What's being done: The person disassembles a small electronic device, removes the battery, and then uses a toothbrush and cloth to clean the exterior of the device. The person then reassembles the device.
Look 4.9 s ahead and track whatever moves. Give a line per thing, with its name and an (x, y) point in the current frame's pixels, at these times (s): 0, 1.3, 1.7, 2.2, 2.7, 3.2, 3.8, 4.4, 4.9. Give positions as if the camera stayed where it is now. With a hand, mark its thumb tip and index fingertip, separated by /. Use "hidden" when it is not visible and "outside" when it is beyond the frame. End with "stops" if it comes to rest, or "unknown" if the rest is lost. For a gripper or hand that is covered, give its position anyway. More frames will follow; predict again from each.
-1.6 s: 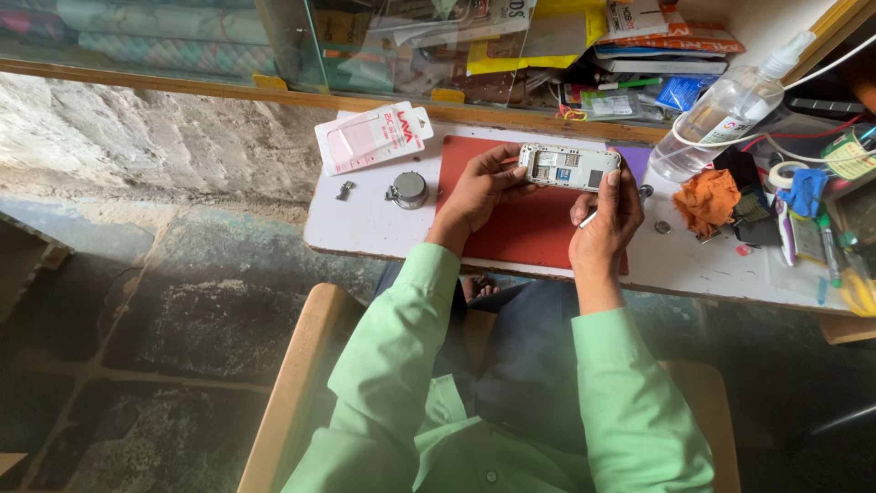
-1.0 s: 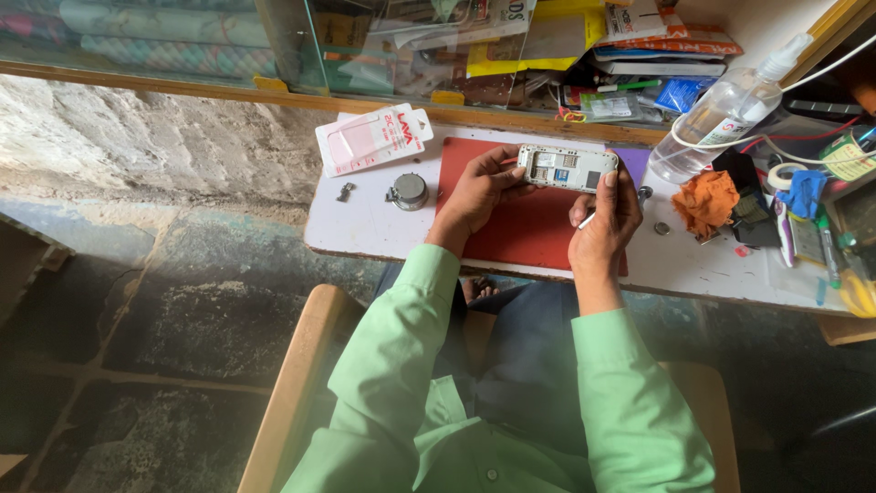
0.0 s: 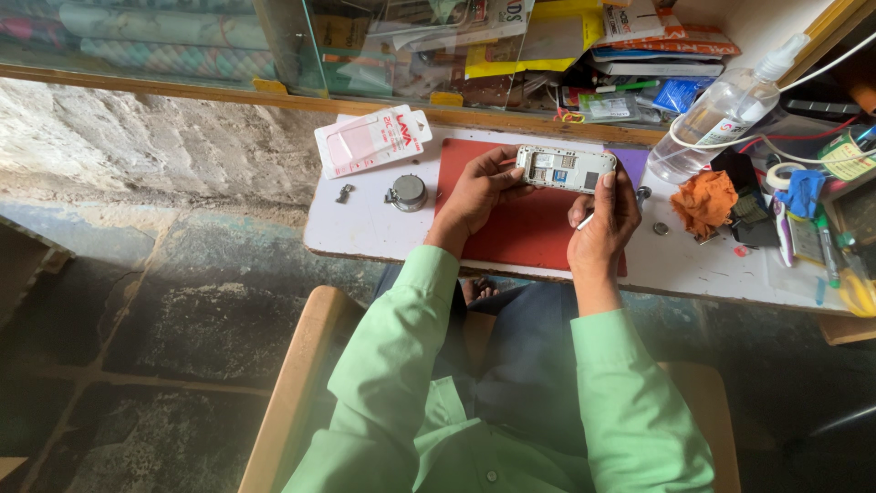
white keypad phone body: (567, 168) (566, 168) (566, 168) (565, 168) (563, 168) (553, 169) stops
left hand: (518, 168)/(528, 154) (519, 168)/(528, 154) (518, 167)/(528, 154) (517, 167)/(527, 153) (517, 164)/(526, 153) (508, 159)/(516, 146) (505, 154)/(517, 148) (501, 146)/(518, 148) (501, 146)/(517, 149)
right hand: (609, 175)/(603, 157) (610, 175)/(603, 157) (608, 176)/(601, 159) (606, 176)/(600, 163) (605, 176)/(597, 164) (596, 174)/(592, 173) (592, 176)/(588, 178) stops

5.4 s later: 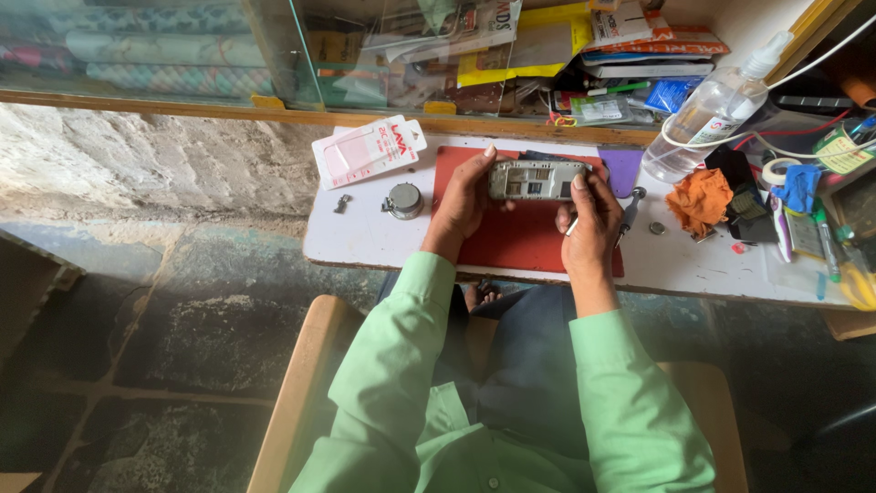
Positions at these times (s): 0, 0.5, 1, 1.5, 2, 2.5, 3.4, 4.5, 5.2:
white keypad phone body: (539, 181) (526, 204) (514, 186) (506, 176) (506, 179) stops
black and white phone battery: (574, 225) (565, 229) (564, 227) (558, 212) (564, 192) (555, 200) (515, 186) (507, 191) (506, 193)
left hand: (487, 148)/(510, 166) (516, 185)/(530, 189) (497, 160)/(524, 166) (485, 158)/(519, 157) (479, 154)/(517, 161) (489, 157)/(521, 160) (493, 160)/(514, 163) (493, 163)/(512, 164) (510, 166)/(524, 169)
right hand: (577, 179)/(574, 184) (567, 184)/(556, 169) (574, 182)/(565, 192) (574, 181)/(564, 190) (583, 187)/(577, 176) (564, 205)/(573, 181) (513, 194)/(515, 168) (509, 194)/(510, 168) (517, 202)/(559, 159)

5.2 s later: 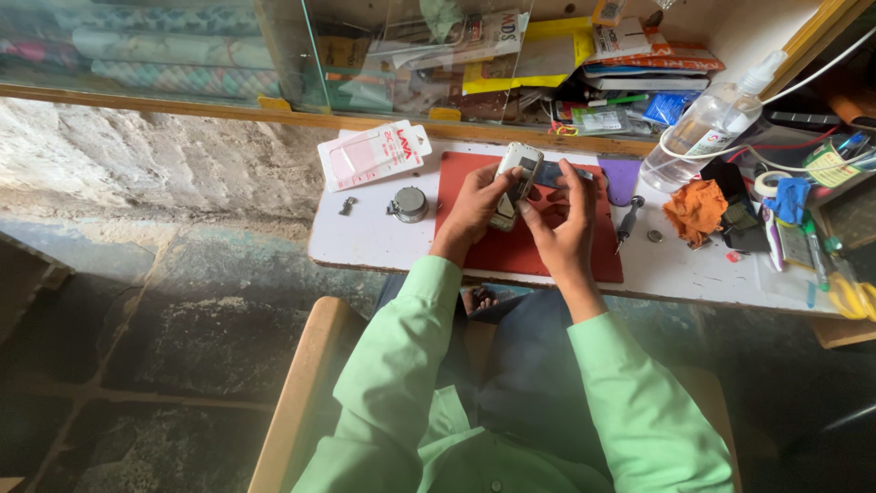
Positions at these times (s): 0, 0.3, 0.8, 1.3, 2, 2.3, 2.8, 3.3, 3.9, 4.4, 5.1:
white keypad phone body: (512, 186) (513, 186) (516, 189) (517, 192) (515, 194) (519, 192) (522, 193) (494, 169) (499, 172) (485, 204) (509, 236)
black and white phone battery: (511, 196) (511, 194) (515, 197) (515, 200) (513, 203) (515, 203) (517, 205) (497, 180) (503, 183) (495, 208) (521, 236)
left hand: (514, 170)/(529, 173) (516, 174)/(527, 170) (502, 158)/(525, 177) (507, 160)/(528, 178) (520, 180)/(529, 176) (523, 178)/(534, 175) (526, 178)/(536, 176) (492, 155)/(506, 152) (500, 165)/(492, 145) (481, 204)/(456, 170) (506, 232)/(485, 204)
right hand: (522, 205)/(564, 164) (537, 197)/(553, 165) (519, 210)/(532, 188) (518, 210)/(529, 188) (521, 210)/(529, 184) (526, 198)/(528, 183) (534, 187)/(533, 180) (543, 187)/(540, 175) (515, 241)/(523, 242) (580, 222)/(584, 220) (584, 239)/(577, 229)

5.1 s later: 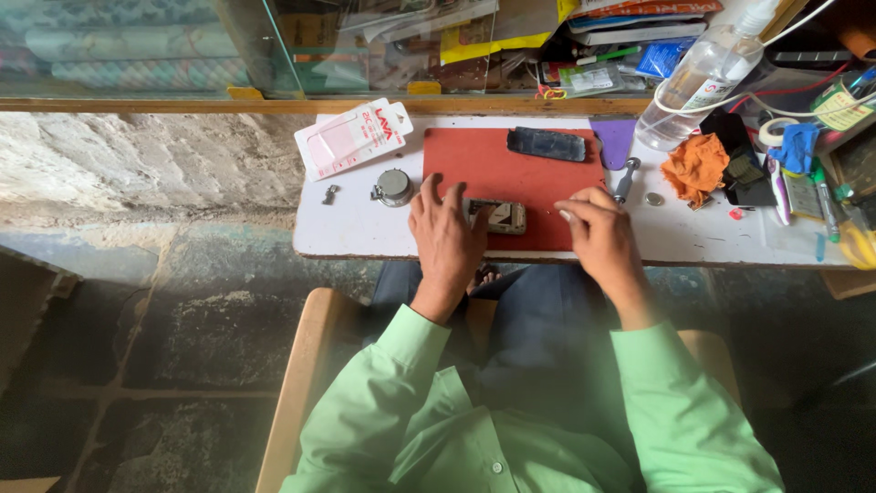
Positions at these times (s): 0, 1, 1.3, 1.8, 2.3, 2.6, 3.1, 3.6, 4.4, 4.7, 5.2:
silver precision screwdriver: (623, 185) (622, 188) (664, 150) (615, 222) (551, 267) (558, 266) (568, 265) (583, 244) (612, 221) (587, 220) (568, 212)
left hand: (486, 212)/(461, 184) (523, 214)/(514, 218) (483, 248)/(470, 242) (485, 255)/(463, 241) (493, 255)/(474, 241) (497, 255)/(480, 244) (502, 255)/(491, 245) (523, 239)/(514, 228) (471, 237)/(469, 193) stops
right hand: (568, 212)/(559, 203) (619, 189)/(617, 178) (675, 141)/(681, 130) (612, 224)/(613, 201) (550, 278)/(552, 263) (555, 275)/(558, 260) (561, 277)/(566, 264) (592, 243)/(602, 234) (607, 224)/(630, 215) (579, 222)/(598, 215) (561, 216)/(579, 210)

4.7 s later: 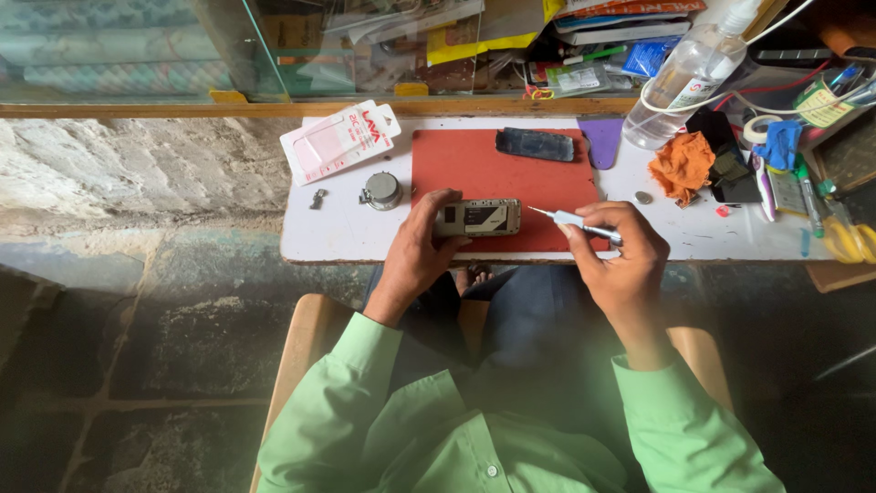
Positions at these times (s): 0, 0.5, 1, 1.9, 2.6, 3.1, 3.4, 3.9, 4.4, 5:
silver precision screwdriver: (576, 223) (558, 216) (553, 210) (519, 169) (521, 168) (523, 169) (522, 171) (522, 170) (524, 168) (524, 176)
right hand: (569, 225)/(587, 218) (550, 219)/(568, 213) (543, 213)/(560, 207) (504, 172)/(505, 159) (508, 183)/(493, 157) (510, 180)/(496, 156) (508, 172)/(508, 160) (509, 174)/(504, 155) (511, 178)/(500, 157) (513, 168)/(525, 155)

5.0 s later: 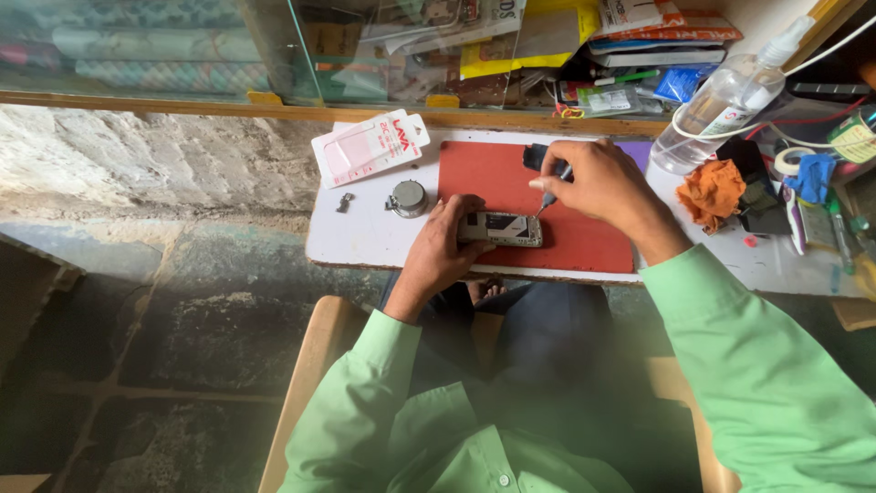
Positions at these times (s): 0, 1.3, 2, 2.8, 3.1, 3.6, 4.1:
white keypad phone body: (498, 229) (499, 227) (500, 228) (502, 199) (497, 191) (497, 194) (491, 192)
black and white phone battery: (506, 226) (507, 225) (509, 226) (505, 192) (499, 183) (499, 187) (491, 184)
dark blue phone back cover: (543, 157) (543, 157) (543, 157) (543, 157) (543, 157) (555, 171) (558, 157)
silver precision screwdriver: (553, 192) (617, 212) (671, 222) (655, 217) (649, 208) (635, 231) (635, 231)
left hand: (490, 247)/(478, 203) (492, 248)/(482, 204) (490, 251)/(495, 196) (516, 219)/(493, 192) (514, 205)/(504, 184) (496, 191)/(504, 173) (477, 180)/(497, 173)
right hand: (543, 184)/(555, 172) (612, 220)/(616, 205) (661, 225)/(674, 211) (646, 217)/(662, 216) (652, 216)/(669, 212) (573, 184)/(577, 156) (585, 166)/(583, 163)

